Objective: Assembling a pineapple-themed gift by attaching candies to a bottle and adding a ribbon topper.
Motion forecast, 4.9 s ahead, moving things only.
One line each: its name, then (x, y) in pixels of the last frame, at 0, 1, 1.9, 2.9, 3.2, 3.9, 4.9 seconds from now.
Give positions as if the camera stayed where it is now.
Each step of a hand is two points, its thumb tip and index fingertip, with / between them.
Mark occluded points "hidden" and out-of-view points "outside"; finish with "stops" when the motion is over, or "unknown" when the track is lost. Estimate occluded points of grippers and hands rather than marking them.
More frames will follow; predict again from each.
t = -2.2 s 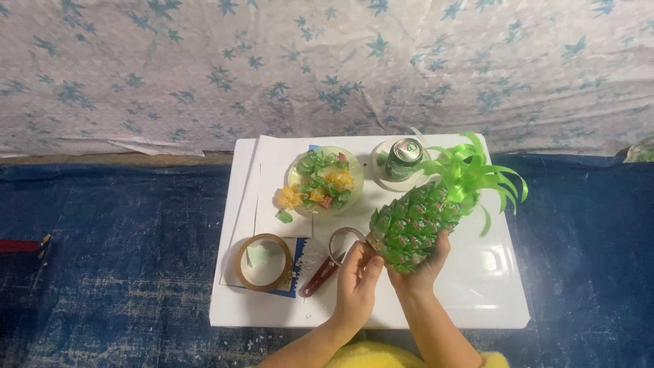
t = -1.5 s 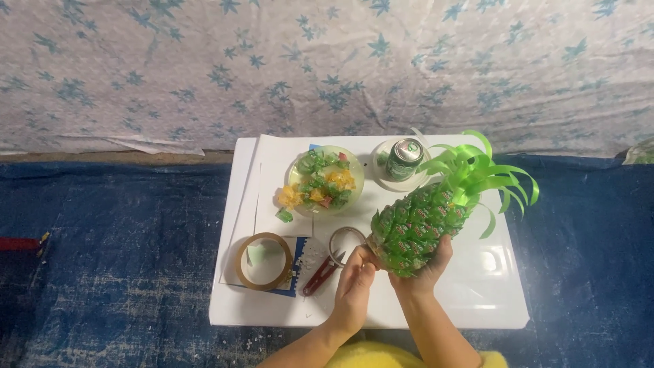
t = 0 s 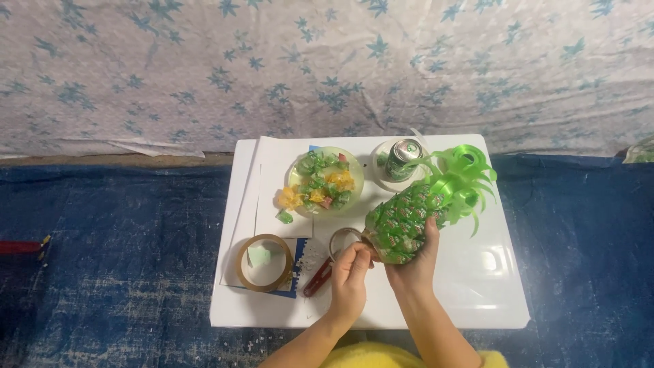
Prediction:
green candy pineapple with ribbon top: (421, 212) (421, 213) (425, 215) (427, 210) (414, 205) (429, 206) (406, 212)
left hand: (367, 252)/(377, 257) (357, 253)/(372, 260) (355, 256)/(385, 232) (365, 270)/(380, 243) (375, 261)/(374, 252) (382, 285)/(390, 271) (319, 191)/(333, 184)
right hand: (431, 219)/(411, 208) (430, 233)/(415, 213) (422, 240)/(420, 212) (436, 235)/(420, 207) (456, 227)/(414, 199) (422, 231)/(431, 190) (405, 235)/(423, 203)

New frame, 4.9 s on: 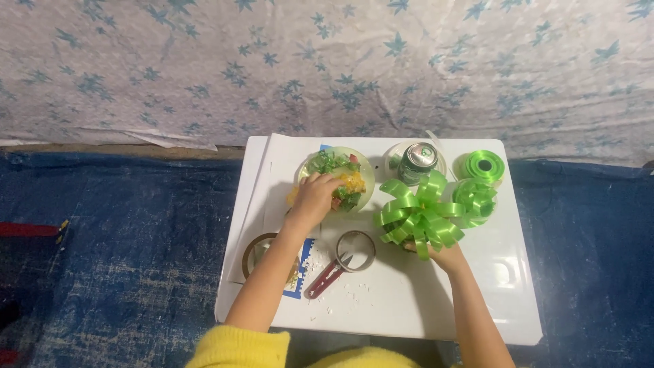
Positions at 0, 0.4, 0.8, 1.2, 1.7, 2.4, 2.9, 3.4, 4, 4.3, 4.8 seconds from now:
green wrapped candy: hidden hidden hidden hidden hidden hidden hidden hidden (330, 179) (341, 202) (346, 238)
left hand: (330, 191)/(345, 185) (336, 192)/(345, 179) (338, 192)/(335, 176) (338, 206)/(336, 200) (305, 177)/(303, 180) (320, 186)/(324, 175) (316, 190)/(330, 176) (326, 186)/(334, 185) (330, 171)/(335, 170) (340, 202)/(338, 194) (343, 234)/(346, 229)
right hand: (417, 241)/(437, 208) (456, 272)/(463, 241) (437, 285)/(432, 277) (399, 275)/(391, 271) (404, 281)/(397, 277) (401, 283)/(394, 279) (401, 283)/(395, 279) (358, 271)/(352, 251) (321, 231)/(317, 199) (358, 212)/(351, 204) (354, 240)/(356, 225)

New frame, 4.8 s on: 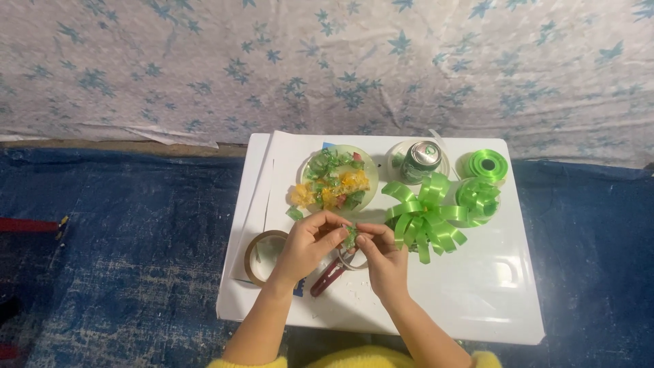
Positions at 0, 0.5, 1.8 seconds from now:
thin white tape roll: (354, 255) (354, 255) (382, 256)
red thread snips: (328, 276) (328, 276) (338, 266)
green wrapped candy: (349, 238) (369, 256) hidden
left hand: (347, 234)/(350, 229) (349, 241)/(360, 230) (333, 289)/(338, 261)
right hand: (358, 239)/(359, 225) (370, 269)/(361, 245) (399, 280)/(398, 282)

